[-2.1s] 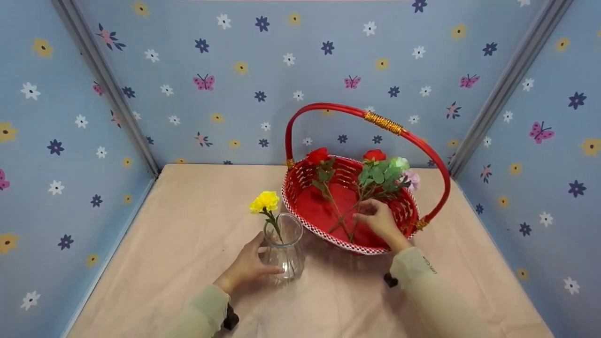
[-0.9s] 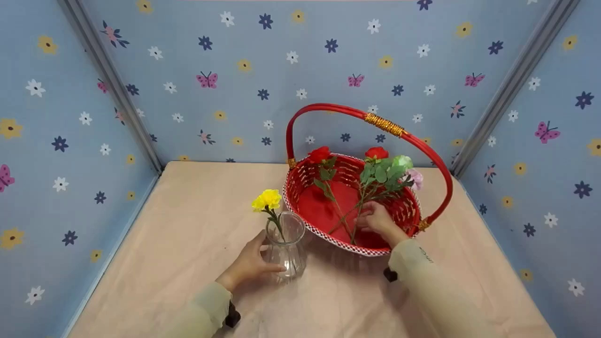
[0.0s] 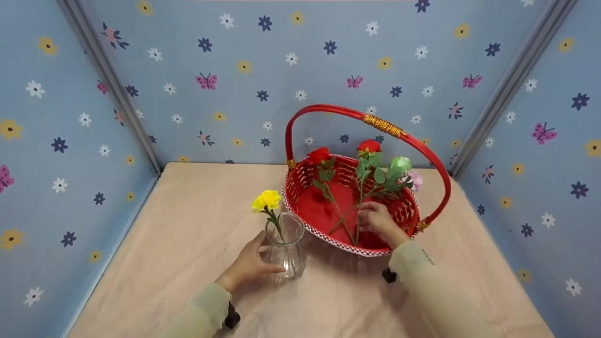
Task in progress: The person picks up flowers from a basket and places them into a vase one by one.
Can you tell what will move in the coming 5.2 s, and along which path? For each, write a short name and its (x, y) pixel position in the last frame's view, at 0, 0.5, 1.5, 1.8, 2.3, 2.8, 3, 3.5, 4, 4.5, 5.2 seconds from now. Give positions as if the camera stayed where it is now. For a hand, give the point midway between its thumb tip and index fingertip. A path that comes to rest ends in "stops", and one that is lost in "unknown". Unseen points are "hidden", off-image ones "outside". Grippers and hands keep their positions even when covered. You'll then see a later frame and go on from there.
red rose with leafy stem: (363, 173) (357, 166) (332, 153) (321, 154) (302, 156) (305, 140) (306, 132) (298, 124) (291, 134) (283, 145) (280, 161)
right hand: (352, 206) (351, 203) (334, 198) (326, 202) (315, 207) (308, 196) (305, 189) (294, 183) (288, 193) (282, 200) (279, 210)

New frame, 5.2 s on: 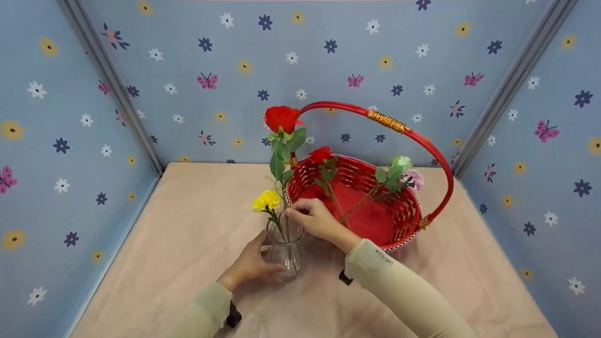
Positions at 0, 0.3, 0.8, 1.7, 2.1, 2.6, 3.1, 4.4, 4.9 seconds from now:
red rose with leafy stem: (281, 161) (281, 166) (294, 170) (303, 185) stops
right hand: (280, 210) (279, 213) (282, 214) (302, 209) (314, 208) (329, 204) (342, 199) (361, 189) (359, 194)

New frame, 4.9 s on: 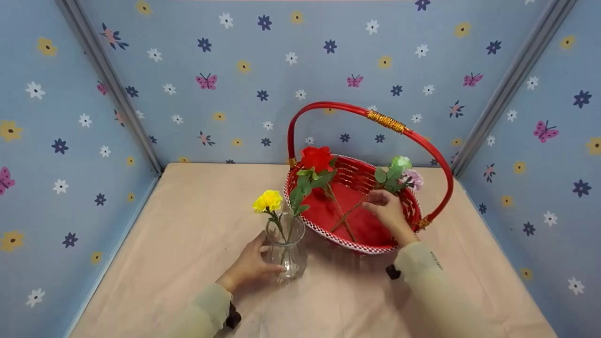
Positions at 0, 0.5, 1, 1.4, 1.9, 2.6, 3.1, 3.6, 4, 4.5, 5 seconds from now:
pink carnation: (401, 186) (401, 186) (401, 186) (401, 186) (400, 186) (397, 174) (390, 166) (372, 166) (367, 164) (353, 162) (344, 159)

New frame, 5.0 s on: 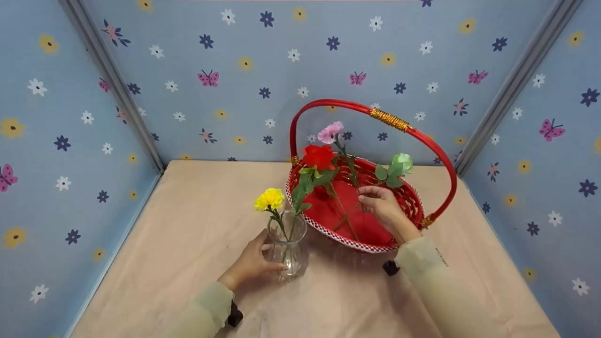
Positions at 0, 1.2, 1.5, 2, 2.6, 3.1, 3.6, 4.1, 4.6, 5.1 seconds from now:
pink carnation: (347, 157) (340, 146) (331, 138) (317, 135) (289, 159) (286, 170) (284, 181) (285, 187) stops
right hand: (351, 190) (341, 185) (329, 179) (309, 180) (292, 199) (289, 209) (286, 214) (296, 213) (314, 207) (332, 203)

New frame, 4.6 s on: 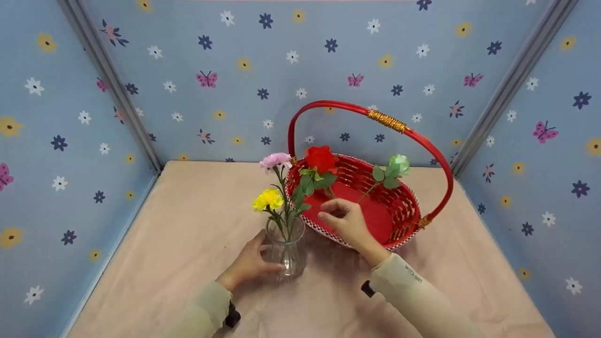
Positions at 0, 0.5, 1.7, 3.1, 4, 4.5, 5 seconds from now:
right hand: (312, 208) (331, 203) (355, 191) (353, 194) (344, 202) (348, 201) (357, 197)

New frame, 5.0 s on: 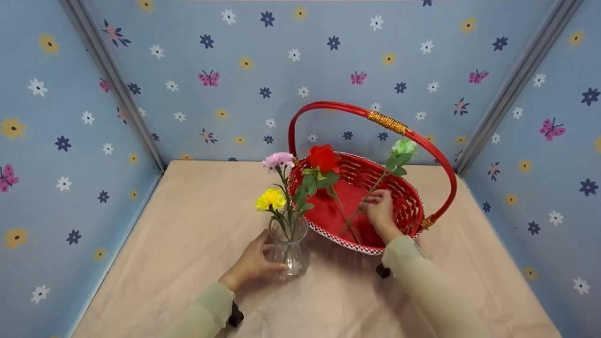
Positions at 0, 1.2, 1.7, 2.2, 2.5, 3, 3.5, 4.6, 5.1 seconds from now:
pale green rose: (390, 168) (347, 145) (335, 150) (338, 136) (341, 127) (340, 120) (321, 120) (287, 135) (282, 150)
right hand: (360, 196) (357, 183) (354, 183) (353, 176) (352, 173) (339, 175) (317, 177) (284, 189) (282, 200)

